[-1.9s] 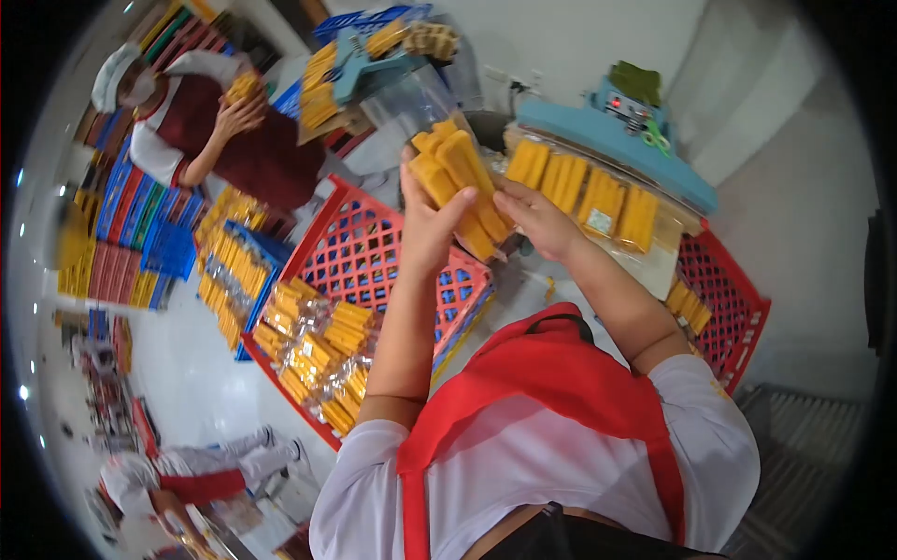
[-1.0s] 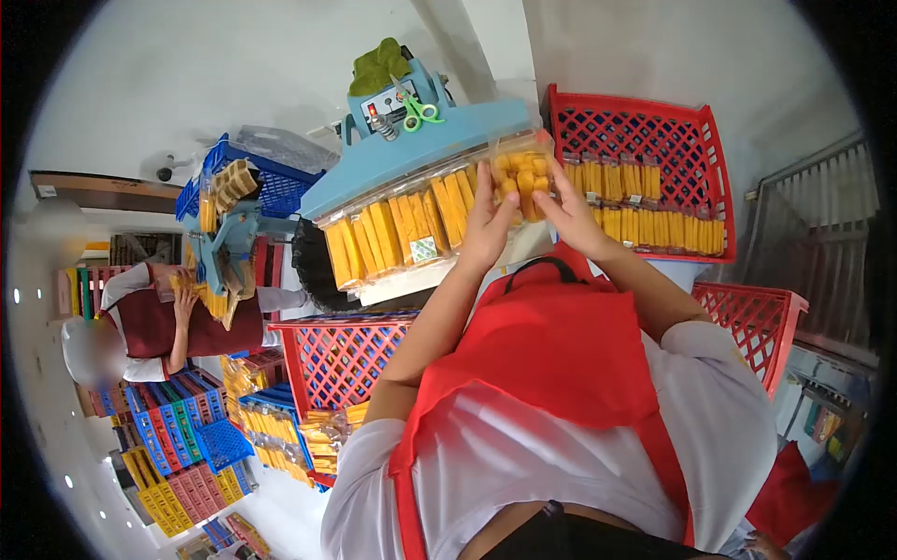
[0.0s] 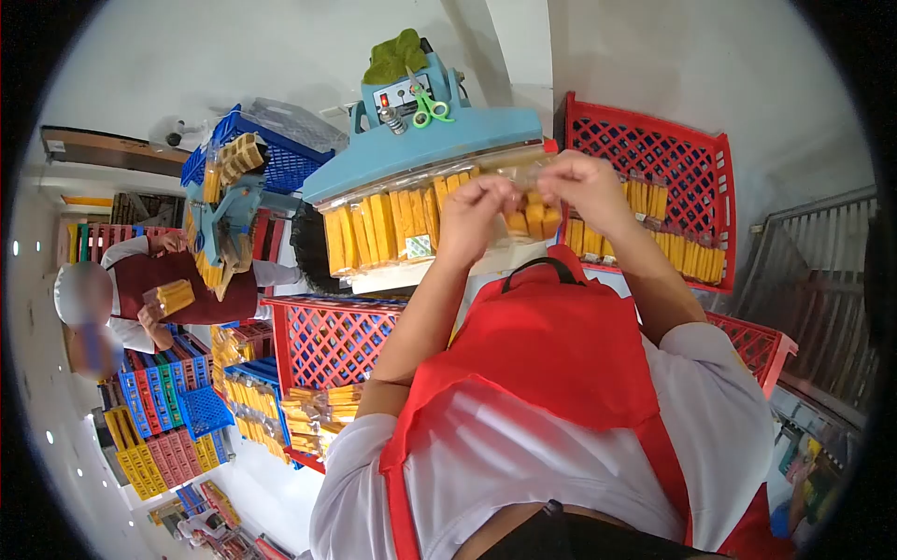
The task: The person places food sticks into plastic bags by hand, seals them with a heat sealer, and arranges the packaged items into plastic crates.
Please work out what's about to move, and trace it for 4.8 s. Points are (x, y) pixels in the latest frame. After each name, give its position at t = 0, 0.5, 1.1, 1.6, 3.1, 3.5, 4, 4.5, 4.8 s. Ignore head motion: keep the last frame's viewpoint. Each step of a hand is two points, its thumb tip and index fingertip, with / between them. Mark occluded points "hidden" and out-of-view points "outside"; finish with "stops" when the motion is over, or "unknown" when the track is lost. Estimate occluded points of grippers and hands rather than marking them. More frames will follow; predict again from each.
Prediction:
clear bag of yellow food sticks: (531, 213) (540, 221) (543, 222) (543, 223) (510, 199) (505, 203) (510, 195) (492, 197) (492, 197)
left hand: (511, 193)/(514, 188) (528, 185)/(536, 174) (538, 186)/(541, 168) (534, 186)/(536, 181) (418, 264)/(417, 248) (361, 347)/(361, 337) (374, 347)/(374, 339) (398, 342)/(403, 347) (406, 376)/(420, 385)
right hand: (541, 188)/(540, 181) (544, 165)/(552, 154) (548, 186)/(543, 186) (553, 182)/(552, 189) (513, 174)/(513, 166) (510, 177)/(511, 168) (515, 174)/(524, 167) (520, 173)/(526, 172) (467, 134)/(473, 137)

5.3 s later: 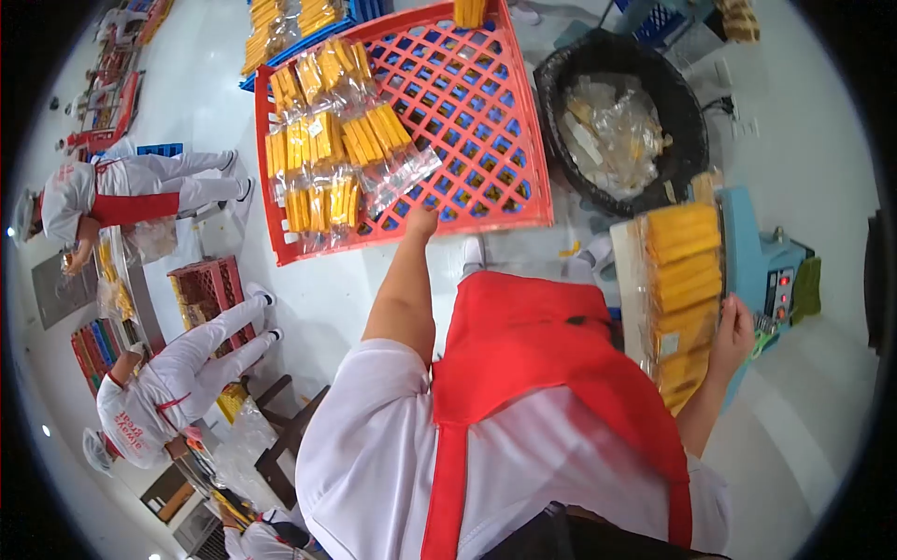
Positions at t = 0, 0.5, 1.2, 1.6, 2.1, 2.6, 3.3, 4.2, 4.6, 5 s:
clear bag of yellow food sticks: (376, 136) (374, 136) (485, 221) (538, 140) (595, 273) (648, 212) (646, 230) (629, 155) (621, 145) (623, 155)
left hand: (436, 212)/(434, 215) (397, 160)/(401, 161) (363, 99)/(375, 81) (587, 211)/(442, 55) (621, 410)/(637, 306) (665, 292)/(631, 109) (654, 193)/(687, 224) (487, 137)/(594, 112) (518, 127)/(607, 133) (504, 123)/(563, 129)
right hand: (732, 303)/(731, 297) (697, 249)/(698, 246) (530, 226)/(455, 221) (595, 222)/(619, 129) (690, 225)/(625, 193) (703, 311)/(678, 207) (675, 185)/(645, 194) (703, 112)/(688, 113) (673, 135)/(642, 126) (717, 172)/(685, 155)

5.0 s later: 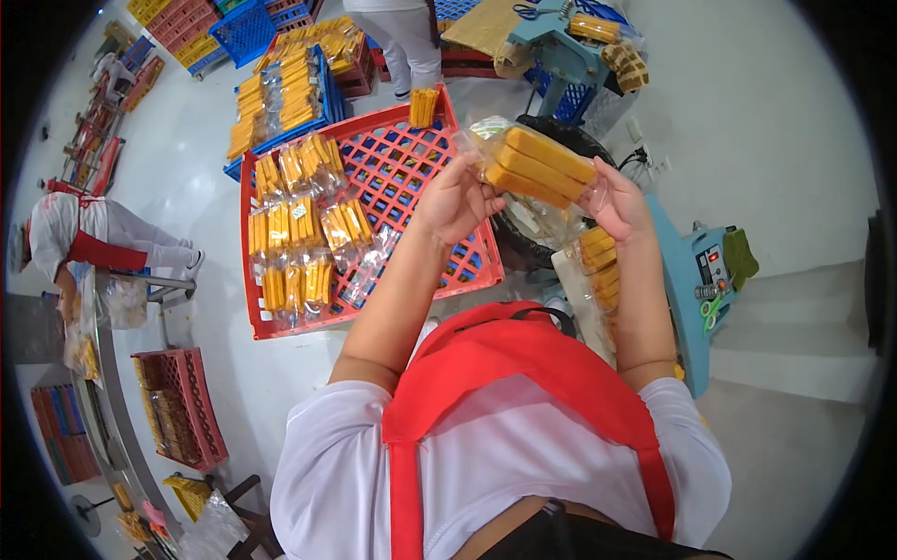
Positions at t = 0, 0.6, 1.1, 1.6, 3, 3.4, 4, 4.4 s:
clear bag of yellow food sticks: (538, 167) (480, 171) (479, 169) (484, 175) (498, 211) (517, 189) (448, 256) (458, 266)
left hand: (467, 146)/(499, 148) (409, 137)/(451, 127) (426, 142)/(459, 140) (435, 154)/(438, 128) (451, 165)/(483, 179) (444, 162)/(475, 170) (383, 311)/(389, 311) (377, 281)/(377, 278)
right hand: (601, 160)/(578, 158) (550, 239)/(550, 162) (547, 242)/(532, 182) (585, 158)/(547, 154) (561, 223)/(535, 189) (576, 168)/(577, 176) (462, 232)/(458, 235) (485, 270)/(482, 270)

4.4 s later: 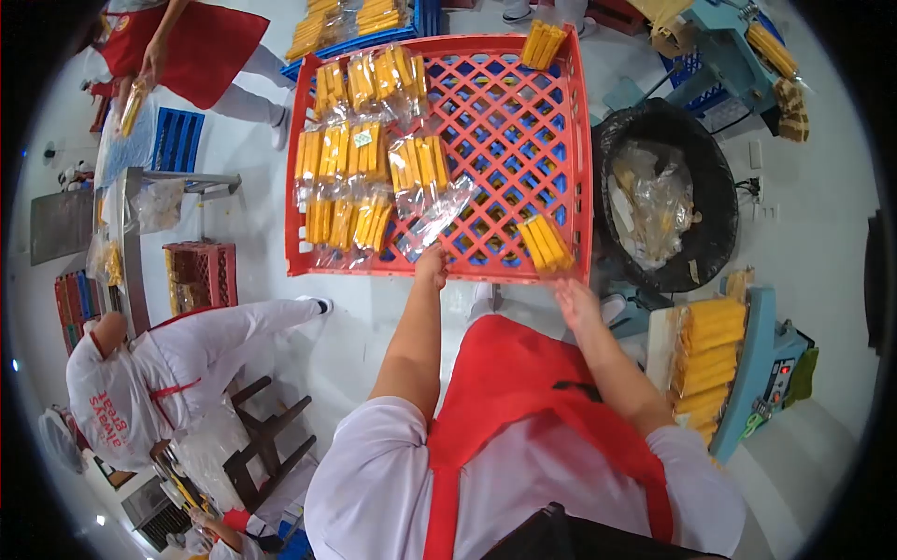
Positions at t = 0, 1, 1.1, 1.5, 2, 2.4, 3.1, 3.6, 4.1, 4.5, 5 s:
clear bag of yellow food sticks: (419, 164) (491, 314) (560, 303) (672, 245) (702, 259) (677, 318) (671, 332) (642, 310) (619, 293) (627, 321) (620, 318)
left hand: (442, 245)/(442, 240) (374, 274)/(403, 262) (465, 290)/(496, 265) (679, 331)/(664, 173) (691, 314)/(716, 226) (647, 423)/(690, 266) (514, 352)/(617, 251) (532, 237)/(616, 237) (470, 223)/(533, 168) (552, 248)/(592, 224) (528, 266)/(568, 201)
right hand: (571, 279)/(567, 277) (595, 250)/(567, 232) (636, 304)/(564, 265) (706, 392)/(696, 248) (655, 403)/(752, 291) (692, 427)/(780, 314) (810, 337)/(803, 328) (728, 468)/(771, 390) (680, 445)/(719, 336) (674, 463)/(712, 383) (685, 473)/(706, 397)

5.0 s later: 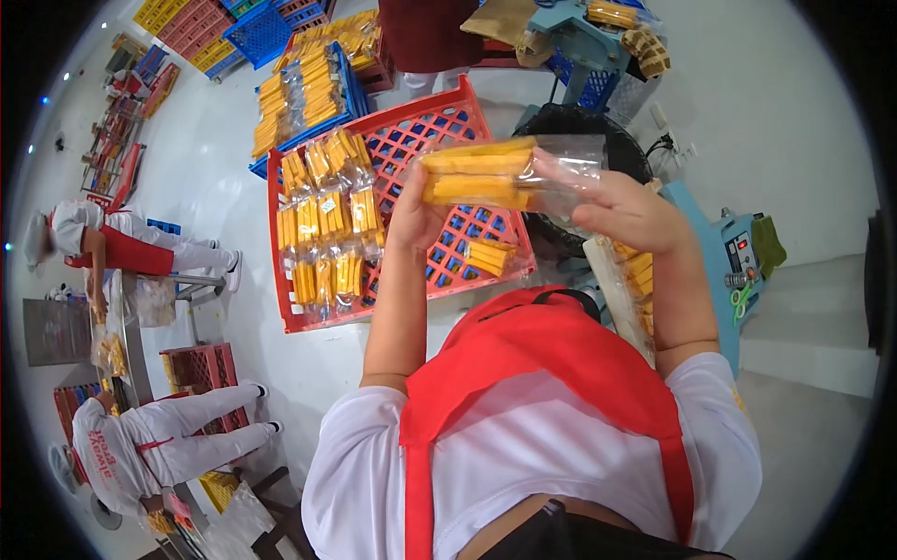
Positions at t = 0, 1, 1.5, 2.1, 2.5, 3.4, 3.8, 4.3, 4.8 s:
clear bag of yellow food sticks: (482, 175) (490, 192) (484, 177) (522, 180) (537, 181) (605, 193) (585, 192) (440, 265) (480, 217)
left hand: (419, 166)/(439, 143) (429, 166)/(460, 154) (407, 167)/(437, 142) (468, 175)/(500, 167) (493, 175)/(511, 175) (590, 155)/(626, 164) (570, 148)/(610, 155) (422, 233)/(458, 236) (387, 304)/(394, 303)
right hand: (573, 218)/(543, 168) (583, 241)/(545, 192) (584, 264)/(558, 208) (602, 196)/(585, 182) (601, 178)/(578, 170) (608, 140)/(588, 137) (594, 135)/(589, 123) (480, 199)/(484, 204) (493, 220)/(493, 226)

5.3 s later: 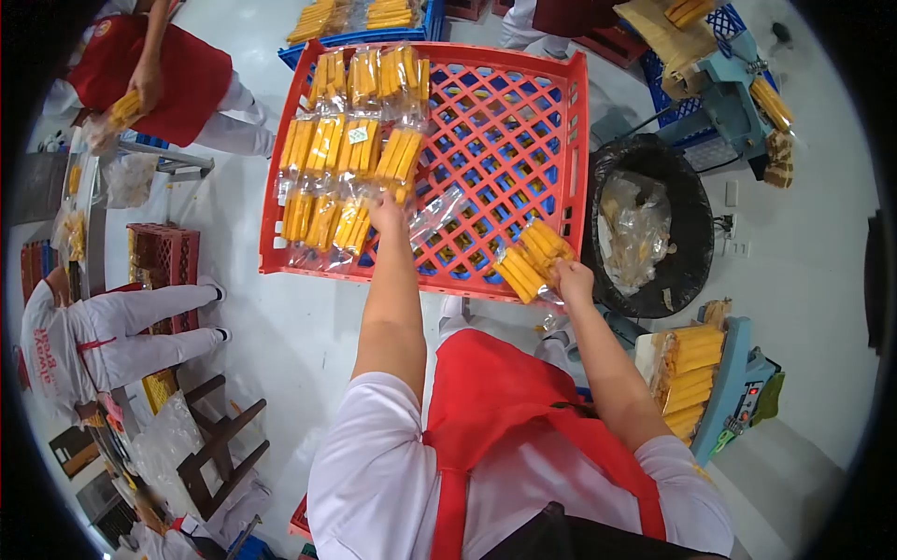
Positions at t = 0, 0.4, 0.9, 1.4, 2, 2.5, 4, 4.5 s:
clear bag of yellow food sticks: (399, 155) (410, 226) (641, 177) (649, 238) (628, 254) (606, 332) (633, 303) (616, 296)
single yellow food stick: hidden hidden hidden hidden hidden (648, 390) (699, 377) (711, 402)
right hand: (558, 257)/(556, 272) (582, 243)/(565, 252) (732, 268)/(683, 210) (833, 319)/(869, 229) (787, 294)/(769, 287) (698, 411)/(727, 392) (711, 420)/(736, 405) (760, 446)/(733, 378)

